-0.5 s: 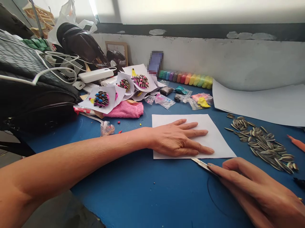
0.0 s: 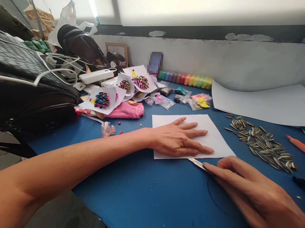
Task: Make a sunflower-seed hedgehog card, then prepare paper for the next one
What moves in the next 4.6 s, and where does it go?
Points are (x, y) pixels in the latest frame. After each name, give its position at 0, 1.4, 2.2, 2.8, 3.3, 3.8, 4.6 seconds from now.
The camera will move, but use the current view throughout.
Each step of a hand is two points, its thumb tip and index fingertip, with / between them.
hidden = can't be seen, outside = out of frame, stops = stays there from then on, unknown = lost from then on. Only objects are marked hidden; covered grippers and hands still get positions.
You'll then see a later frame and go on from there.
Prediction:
slim metal craft knife: (200, 165) (202, 168) (196, 167) (197, 166) (196, 166) (191, 166) (180, 167)
left hand: (200, 155)/(213, 152) (187, 152)/(200, 147) (175, 169)/(200, 146) (194, 149)/(204, 140) (197, 152)/(208, 142) (196, 152)/(209, 144) (197, 153)/(208, 142)
right hand: (221, 183)/(202, 163) (225, 186)/(205, 167) (217, 184)/(199, 163) (219, 183)/(199, 164) (219, 186)/(199, 163) (214, 185)/(195, 164) (211, 185)/(189, 168)

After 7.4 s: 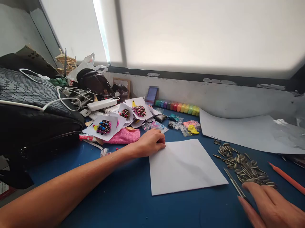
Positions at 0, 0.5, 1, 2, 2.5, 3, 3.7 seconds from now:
slim metal craft knife: (236, 186) (236, 186) (236, 186) (246, 186) (294, 186) outside outside
creased white paper sheet: (185, 166) (184, 166) (184, 166) (185, 169) (186, 164) (198, 157) (204, 151)
left hand: (162, 145)/(162, 147) (157, 130)/(160, 126) (144, 127)/(149, 129) (167, 148)/(163, 145) (172, 142)/(168, 141) (178, 134)/(169, 138) (179, 130)/(174, 137)

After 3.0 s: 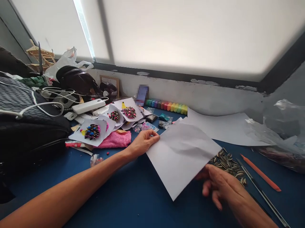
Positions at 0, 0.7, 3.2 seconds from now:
creased white paper sheet: (182, 157) (188, 151) (184, 175)
left hand: (165, 136)/(158, 139) (166, 133)/(163, 138) (172, 156)/(182, 162)
right hand: (206, 165)/(200, 179) (201, 159)/(203, 172) unknown

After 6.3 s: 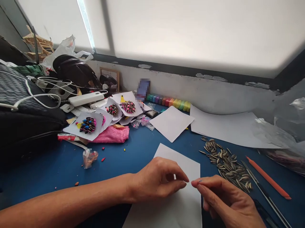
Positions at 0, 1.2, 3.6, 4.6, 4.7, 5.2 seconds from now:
creased white paper sheet: (169, 198) (167, 200) (167, 200) (170, 196) (176, 178) (185, 168)
left hand: (186, 185)/(190, 186) (179, 178)/(185, 182) unknown
right hand: (195, 185)/(194, 188) (203, 179)/(207, 167) (150, 142)/(140, 138) (204, 208)/(185, 202) (203, 200)/(188, 194) (199, 187)/(197, 195)

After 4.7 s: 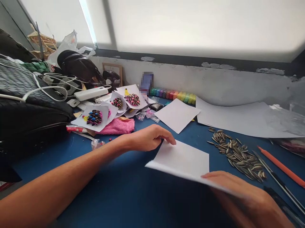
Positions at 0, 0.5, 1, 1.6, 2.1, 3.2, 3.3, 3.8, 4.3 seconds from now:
creased white paper sheet: (185, 167) (194, 156) (188, 163) (183, 161) (194, 165) (203, 183) (201, 183) (195, 183) (196, 174)
left hand: (159, 142)/(176, 148) (171, 158)/(160, 157) (168, 148)/(162, 147) (172, 150)/(170, 142) (185, 154)/(180, 146) (197, 149)/(181, 154) (196, 147)/(181, 153) (192, 150)/(178, 152) outside/(215, 168)
right hand: (215, 187)/(198, 182) (211, 175)/(207, 183) (203, 174)/(212, 181) (204, 172)/(202, 160) (218, 164)/(217, 152) (229, 168)/(221, 177) (227, 169)/(220, 179) (220, 173)/(215, 183) (213, 166)/(215, 184)

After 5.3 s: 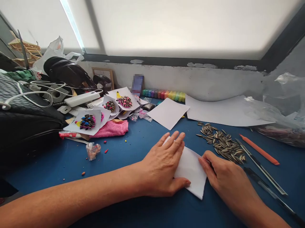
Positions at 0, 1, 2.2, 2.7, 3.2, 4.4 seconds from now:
creased white paper sheet: (187, 168) (188, 163) (193, 134) (198, 125) (190, 128) (163, 150)
left hand: (192, 187)/(184, 145) (176, 144)/(171, 130) (182, 152)/(176, 158) (175, 139)/(177, 141) (195, 149)/(192, 159) (160, 137)/(160, 130)
right hand: (200, 157)/(206, 170) (210, 156)/(211, 166) (197, 153)/(197, 163) (210, 146)/(211, 156) (192, 159)/(190, 168) unknown

